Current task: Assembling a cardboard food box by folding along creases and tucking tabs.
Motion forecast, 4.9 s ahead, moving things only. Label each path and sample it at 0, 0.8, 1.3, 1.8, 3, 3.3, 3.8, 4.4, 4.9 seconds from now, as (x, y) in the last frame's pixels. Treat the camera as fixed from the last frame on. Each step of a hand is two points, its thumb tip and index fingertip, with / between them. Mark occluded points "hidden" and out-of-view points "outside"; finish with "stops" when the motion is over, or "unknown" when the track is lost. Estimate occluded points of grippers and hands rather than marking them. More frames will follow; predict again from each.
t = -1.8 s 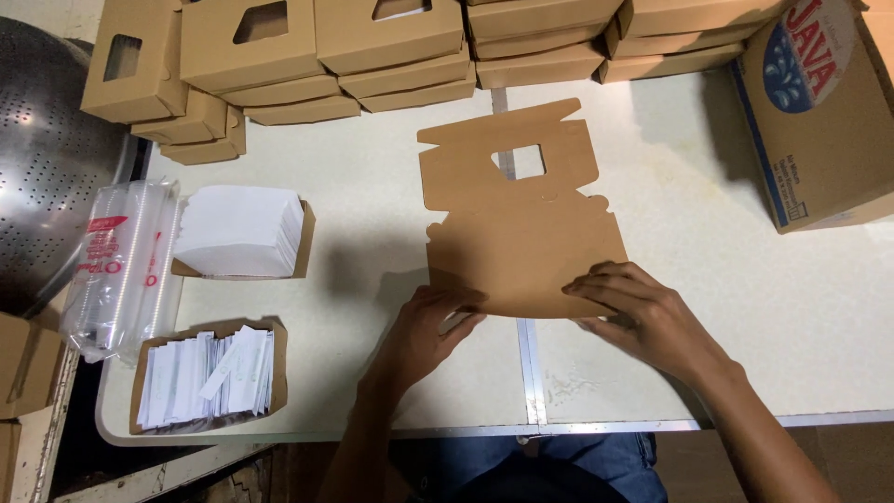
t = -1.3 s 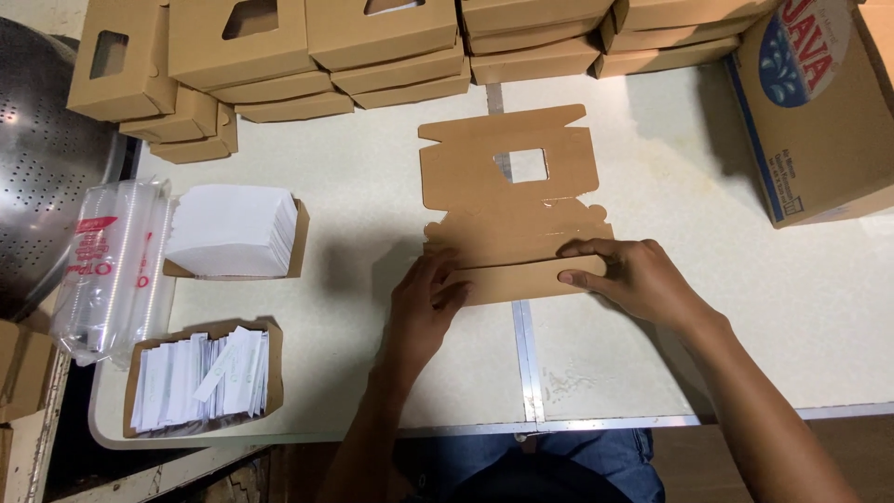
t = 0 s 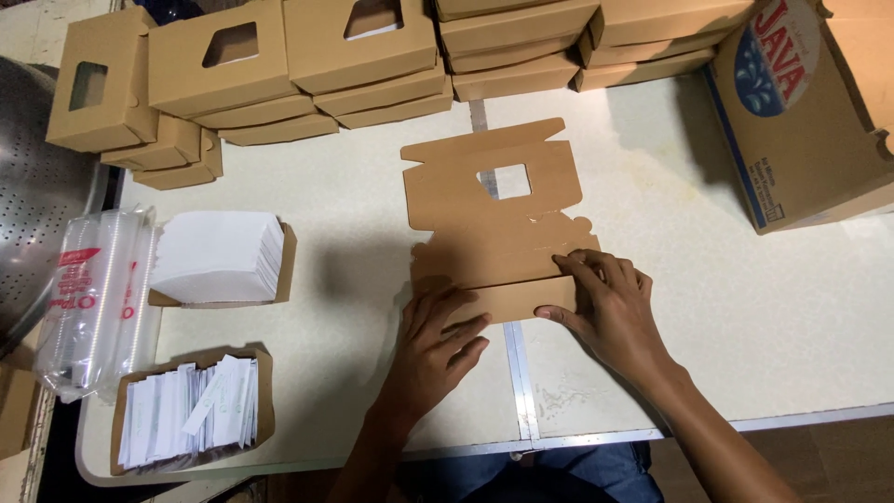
brown cardboard food box blank with window: (500, 235) (503, 250) (498, 244) (497, 245) (494, 242) (494, 246) (506, 245) (520, 234) (520, 231)
left hand: (485, 342)/(487, 319) (500, 343)/(491, 355) (540, 298)/(555, 262) (539, 297)/(556, 267) (528, 282)/(549, 239) (528, 288)/(551, 246) (493, 322)/(518, 291) (506, 320)/(508, 308) (522, 275)/(515, 258)
right hand: (540, 315)/(558, 258) (623, 266)/(622, 257) (580, 273)/(605, 237) (577, 267)/(584, 245) (537, 307)/(554, 265) (538, 311)/(551, 263) (615, 249)/(637, 213) (553, 360)/(556, 314) (553, 322)/(554, 316)

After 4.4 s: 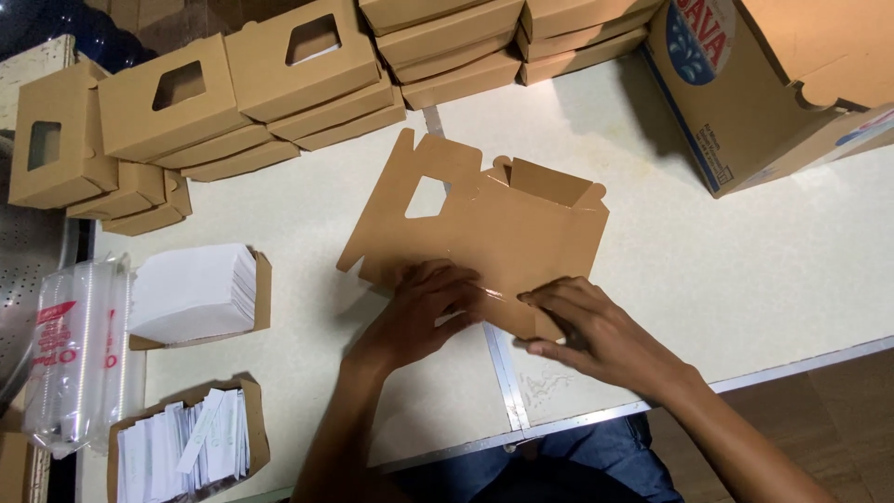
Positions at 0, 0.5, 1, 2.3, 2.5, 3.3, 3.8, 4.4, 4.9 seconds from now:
brown cardboard food box blank with window: (482, 232) (482, 230) (483, 230) (489, 242) (480, 251) (454, 260) stops
left hand: (480, 318)/(483, 305) (490, 272)/(483, 256) (498, 288)/(474, 225) (489, 321)/(479, 321) (485, 308)/(477, 304) (518, 290)/(545, 252) stops
right hand: (528, 349)/(526, 305) (526, 313)/(527, 306) (533, 303)/(540, 254) (599, 225)/(614, 190) (595, 241)/(605, 214) (572, 278)/(581, 257) (578, 276)/(581, 255) (576, 258)/(578, 253) (578, 268)/(582, 258)

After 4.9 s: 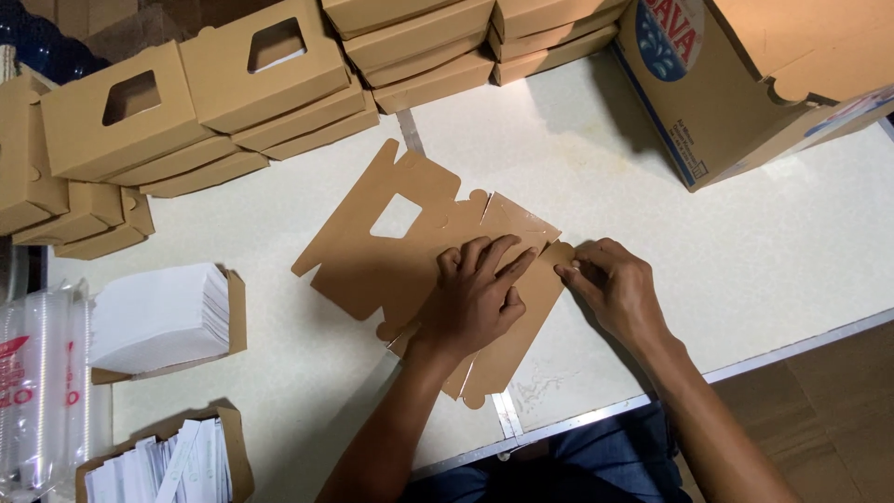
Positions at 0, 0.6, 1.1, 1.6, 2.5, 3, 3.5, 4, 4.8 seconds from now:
left hand: (508, 296)/(531, 253) (505, 291)/(534, 270) (511, 390)/(516, 336) (490, 384)/(504, 371) (506, 371)/(501, 360) (503, 342)/(497, 337) (505, 341)/(499, 328) (465, 391)/(447, 336) (445, 309)/(437, 297)
right hand: (563, 270)/(567, 260) (572, 304)/(554, 281) (576, 295)/(581, 249) (557, 336)/(552, 324) (518, 373)/(517, 357) (521, 360)/(520, 336) (521, 356)/(530, 275) (538, 322)/(527, 293) (478, 361)/(463, 340)

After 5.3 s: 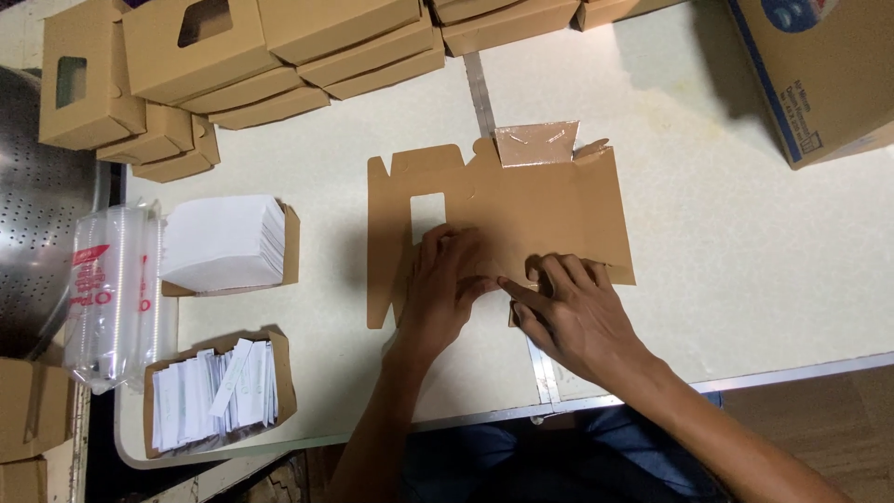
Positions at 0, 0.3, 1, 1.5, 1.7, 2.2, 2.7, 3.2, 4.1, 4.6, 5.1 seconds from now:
brown cardboard food box blank with window: (492, 225) (490, 225) (500, 232) (498, 233) (495, 234) (498, 247) (470, 220) (486, 208) (507, 235) (519, 270) (521, 276)
left hand: (493, 278)/(480, 238) (493, 278)/(465, 223) (487, 283)/(469, 243) (485, 281)/(465, 241) (485, 281)/(467, 241) (487, 322)/(466, 245) (412, 261)/(344, 223) (419, 223)/(409, 199) (442, 252)/(436, 241) (443, 266)/(450, 254) (446, 276)/(456, 262)
right hand: (514, 311)/(511, 301) (513, 320)/(506, 293) (503, 180)/(499, 143) (490, 202)/(486, 184) (488, 225)/(481, 179) (512, 172)/(512, 151) (546, 184)/(555, 146) (551, 192)/(544, 182) (560, 230)/(560, 205) (554, 234)/(539, 220) (612, 159)/(576, 148)

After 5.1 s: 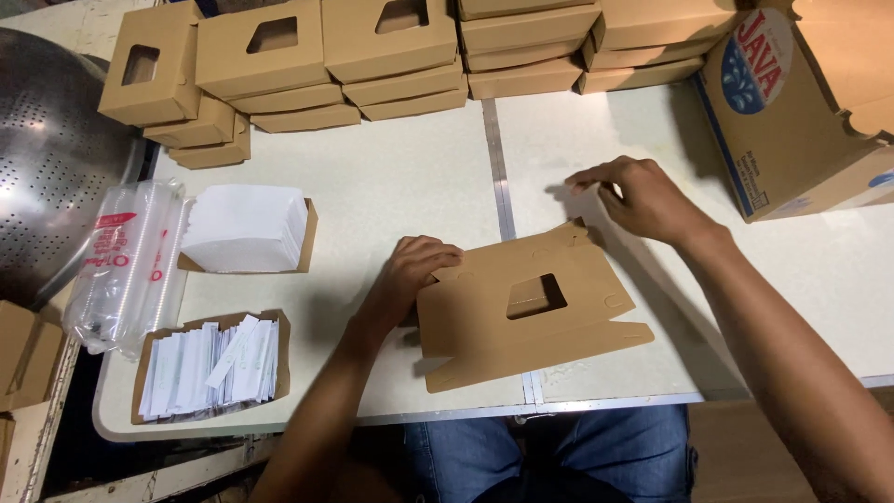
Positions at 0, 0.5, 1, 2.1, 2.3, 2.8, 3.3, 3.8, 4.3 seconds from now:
brown cardboard food box blank with window: (517, 284) (516, 284) (515, 284) (520, 287) (519, 288) (522, 281) (526, 284) (517, 253) (517, 258)
left hand: (450, 277)/(460, 266) (410, 251)/(428, 227) (475, 234)/(467, 249) (481, 241)/(473, 253) (481, 243)/(469, 254) (421, 294)/(442, 251) (423, 301)/(443, 269) (461, 237)/(456, 221) (469, 253)/(461, 240)
right hand: (603, 192)/(573, 180) (531, 250)/(538, 243) (531, 246)/(542, 242) (540, 244)/(553, 249) (541, 248)/(554, 250) (614, 248)/(582, 216) (615, 255)/(581, 243) (562, 236)/(565, 223) (574, 238)/(582, 234)

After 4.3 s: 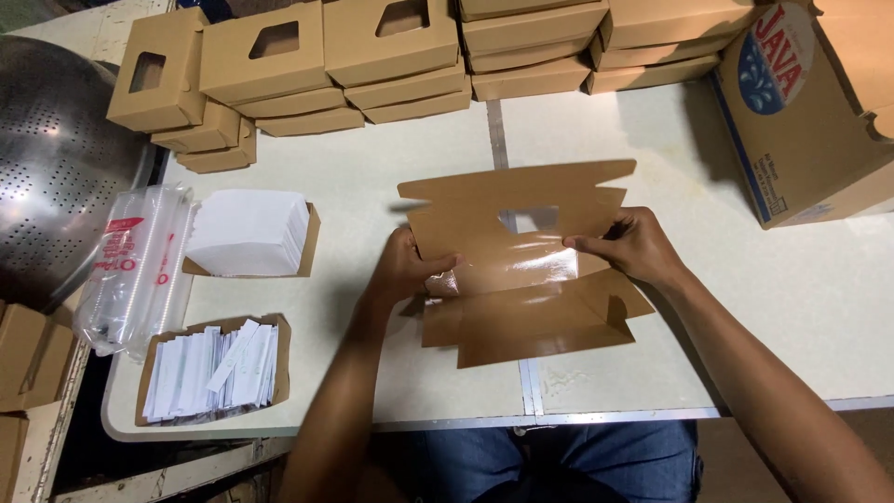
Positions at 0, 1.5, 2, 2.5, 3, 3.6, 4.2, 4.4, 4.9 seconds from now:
brown cardboard food box blank with window: (517, 265) (533, 295) (532, 309) (533, 304) (529, 303) (542, 297) (546, 318) (541, 321) (556, 295)
left hand: (467, 260)/(459, 246) (471, 306)/(481, 268) (462, 309)/(475, 270) (457, 296)/(476, 267) (461, 258)/(467, 226) (508, 246)/(506, 249) (551, 254)/(535, 269) (547, 248)/(525, 266) (482, 247)/(467, 262)
right hand: (576, 245)/(585, 241) (582, 270)/(570, 255) (601, 254)/(578, 241) (571, 252)/(565, 238) (570, 259)/(574, 250) (589, 225)/(582, 228) (580, 231)/(579, 254) (579, 233)/(575, 253) (605, 214)/(604, 236)

